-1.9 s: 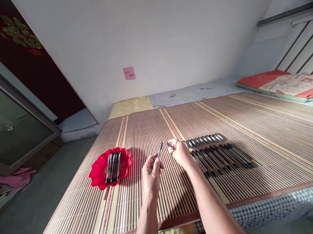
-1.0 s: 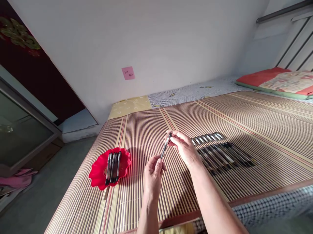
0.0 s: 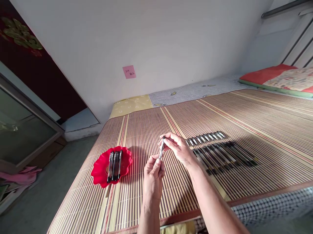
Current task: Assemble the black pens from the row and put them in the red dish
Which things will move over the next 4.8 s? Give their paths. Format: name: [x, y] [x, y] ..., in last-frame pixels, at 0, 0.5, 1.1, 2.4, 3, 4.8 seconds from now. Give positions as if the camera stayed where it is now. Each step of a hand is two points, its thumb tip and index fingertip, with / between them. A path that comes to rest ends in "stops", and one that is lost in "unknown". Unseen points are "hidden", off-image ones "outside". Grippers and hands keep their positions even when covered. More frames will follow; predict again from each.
black pen with clear barrel: [161, 152] [164, 153] [110, 165] [111, 164] [111, 163] [111, 167]
clear and black pen cap: [162, 144] [166, 145] [111, 158] stops
left hand: [162, 157]/[161, 158] [166, 161]/[166, 163] [114, 171]/[115, 171] [119, 170]/[117, 171] [119, 169]/[115, 168] unknown
right hand: [163, 139]/[159, 139] [165, 137]/[163, 136] [162, 141]/[162, 141] [160, 144]/[159, 144] [162, 142]/[160, 143] [157, 153]/[155, 158]

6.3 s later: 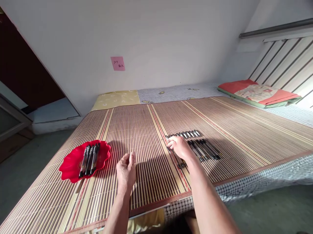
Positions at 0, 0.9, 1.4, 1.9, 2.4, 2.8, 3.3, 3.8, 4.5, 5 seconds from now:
black pen with clear barrel: [176, 158] [167, 162] [165, 163] [151, 159] [149, 158] [151, 157] [152, 156] stops
thin pen refill with tip: hidden hidden [168, 159] [155, 156] [153, 154] [154, 153] [169, 133] [169, 136] [170, 137] [163, 142]
left hand: [133, 152]/[128, 166] [134, 152]/[129, 166] [136, 153]/[130, 166] [156, 162]/[158, 163] [154, 161]/[152, 166] [155, 162]/[154, 167] [155, 161]/[157, 161] [155, 163]/[158, 160] [155, 163]/[158, 161] [154, 162]/[155, 160]
right hand: [173, 143]/[167, 142] [169, 154]/[166, 157] [161, 158]/[161, 159] [148, 152]/[152, 152] [152, 140]/[151, 142] [155, 140]/[156, 143] [180, 124]/[178, 124] [178, 124]/[177, 125] [179, 125]/[178, 124] [172, 128]/[169, 128]

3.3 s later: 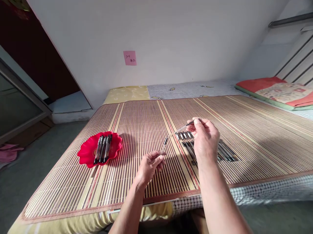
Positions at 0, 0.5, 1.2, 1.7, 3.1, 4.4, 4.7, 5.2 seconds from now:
thin pen refill with tip: [182, 128] [182, 131] [183, 132] [175, 137] hidden hidden hidden hidden
right hand: [195, 119]/[193, 120] [193, 119]/[192, 120] [195, 120]/[193, 120] [186, 124]/[182, 123] [169, 133]/[165, 134] [167, 135]/[166, 137] [168, 133]/[165, 136] [168, 133]/[168, 136]

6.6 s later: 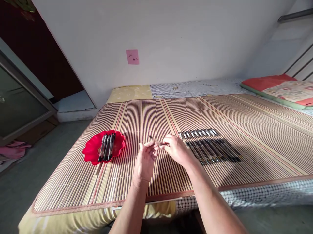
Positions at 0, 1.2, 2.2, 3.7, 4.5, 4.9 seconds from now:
black pen with clear barrel: [157, 142] [144, 156] [143, 158] [146, 157] [144, 159] [144, 160]
left hand: [144, 142]/[154, 144] [125, 144]/[147, 134] stops
right hand: [159, 144]/[162, 149] [137, 162]/[132, 163] [136, 162]/[133, 165] [138, 162]/[135, 164] [136, 163]/[131, 164] [137, 164]/[132, 166]

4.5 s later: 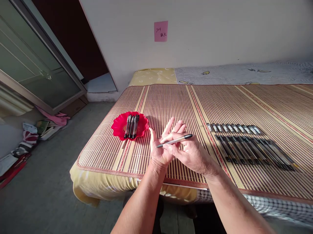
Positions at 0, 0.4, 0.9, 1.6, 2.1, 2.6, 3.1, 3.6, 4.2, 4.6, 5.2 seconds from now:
right hand: [166, 144]/[160, 144] [165, 145]/[160, 146] [166, 145]/[161, 145] [169, 144]/[164, 143] [167, 143]/[161, 144] [168, 143]/[165, 145] stops

